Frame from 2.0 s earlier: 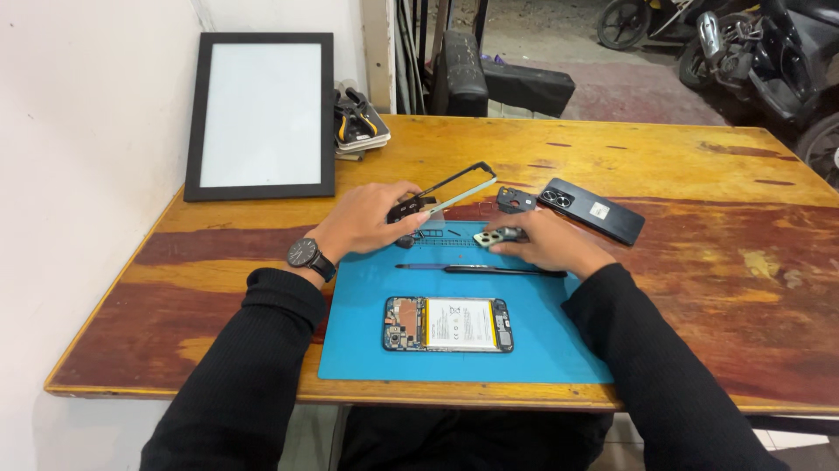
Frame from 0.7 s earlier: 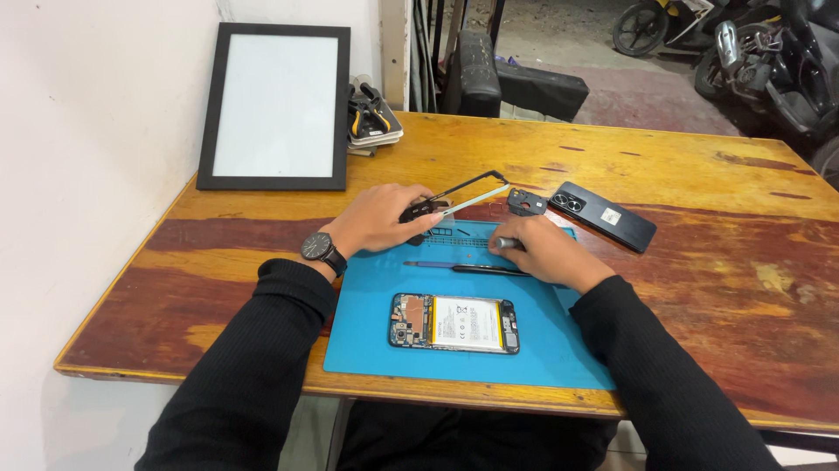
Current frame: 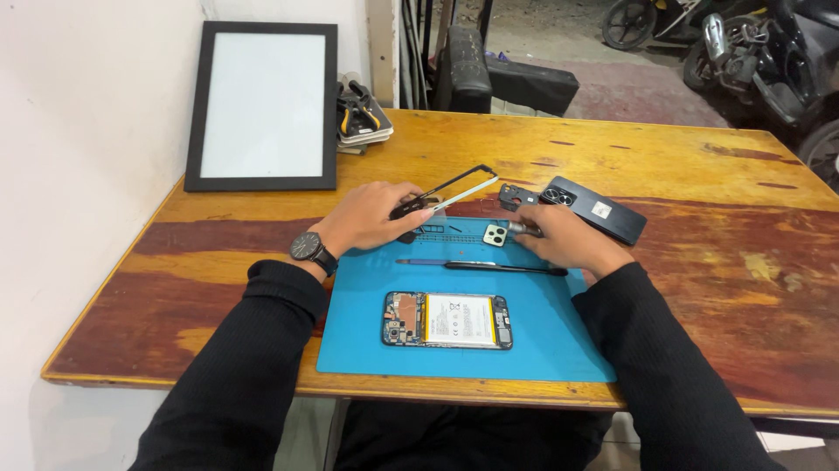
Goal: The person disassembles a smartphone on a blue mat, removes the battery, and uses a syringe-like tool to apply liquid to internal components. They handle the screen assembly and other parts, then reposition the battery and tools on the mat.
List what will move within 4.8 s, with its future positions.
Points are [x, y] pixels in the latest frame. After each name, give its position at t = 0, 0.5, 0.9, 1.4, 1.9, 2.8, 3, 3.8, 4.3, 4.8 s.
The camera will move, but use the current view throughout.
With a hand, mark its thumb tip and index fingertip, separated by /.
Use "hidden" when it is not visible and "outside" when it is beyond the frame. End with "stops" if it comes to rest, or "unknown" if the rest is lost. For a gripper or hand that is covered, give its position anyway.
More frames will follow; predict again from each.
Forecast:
black tweezers: [505, 268] [505, 268] [523, 293] [578, 258] [551, 260] stops
silver cylindrical screwdriver: [522, 228] [562, 249] [586, 267] [632, 243] [565, 265] [560, 271] [554, 272] [546, 231] [563, 232] [523, 231]
left hand: [433, 211]/[420, 202] [434, 214]/[422, 200] [434, 216]/[423, 200] [432, 216]/[420, 202] [438, 215]/[425, 200] [438, 217]/[426, 198] [439, 217]/[427, 198] [438, 228]/[432, 198] [446, 269]/[439, 243] [448, 263]/[446, 259]
right hand: [517, 239]/[512, 226] [562, 279]/[561, 270] [579, 298]/[578, 293] [623, 269]/[623, 250] [558, 298]/[557, 293] [559, 299]/[556, 295] [553, 297]/[560, 295] [524, 243]/[522, 238] [542, 246]/[547, 239] [491, 241]/[511, 224]

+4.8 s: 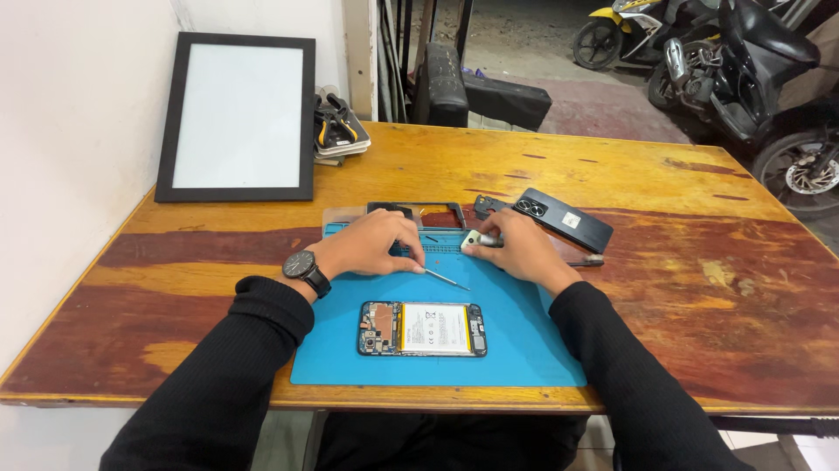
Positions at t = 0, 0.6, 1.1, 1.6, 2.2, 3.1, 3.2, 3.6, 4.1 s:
silver square camera lens cover: [472, 242] [498, 236] [501, 237] [500, 236] [499, 236] [497, 237] [498, 235] [498, 236] [490, 240]
thin blue and silver blade tool: [427, 271] [402, 253] [398, 239] [395, 236] [395, 236] [399, 245] [405, 248] [421, 238] [407, 232]
silver cylindrical screwdriver: [496, 241] [515, 235] [517, 235] [517, 235] [517, 235] [515, 234] [516, 234] [517, 234] [503, 240]
left hand: [422, 273]/[420, 269] [396, 250]/[398, 247] [396, 237]/[396, 233] [395, 236]/[396, 232] [392, 235]/[394, 232] [400, 244]/[403, 241] [405, 245]/[407, 243] [422, 237]/[423, 233] [406, 234]/[408, 229]
right hand: [464, 251]/[484, 234] [484, 240]/[506, 228] [486, 241]/[507, 227] [486, 240]/[505, 227] [486, 240]/[504, 226] [485, 241]/[501, 228] [486, 240]/[501, 228] [488, 240]/[505, 225] [481, 249]/[481, 240]

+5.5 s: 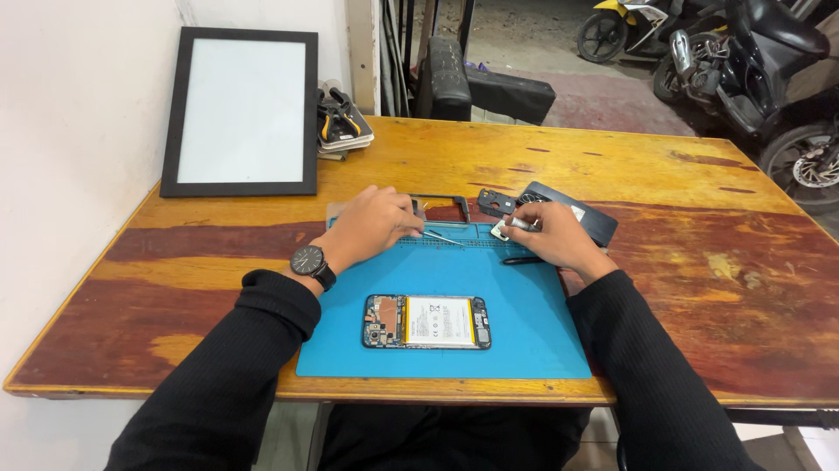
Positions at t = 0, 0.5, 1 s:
thin blue and silver blade tool: [423, 232] [419, 240] [425, 248]
left hand: [426, 234]/[428, 230] [410, 245]/[409, 240] [420, 253]/[418, 248]

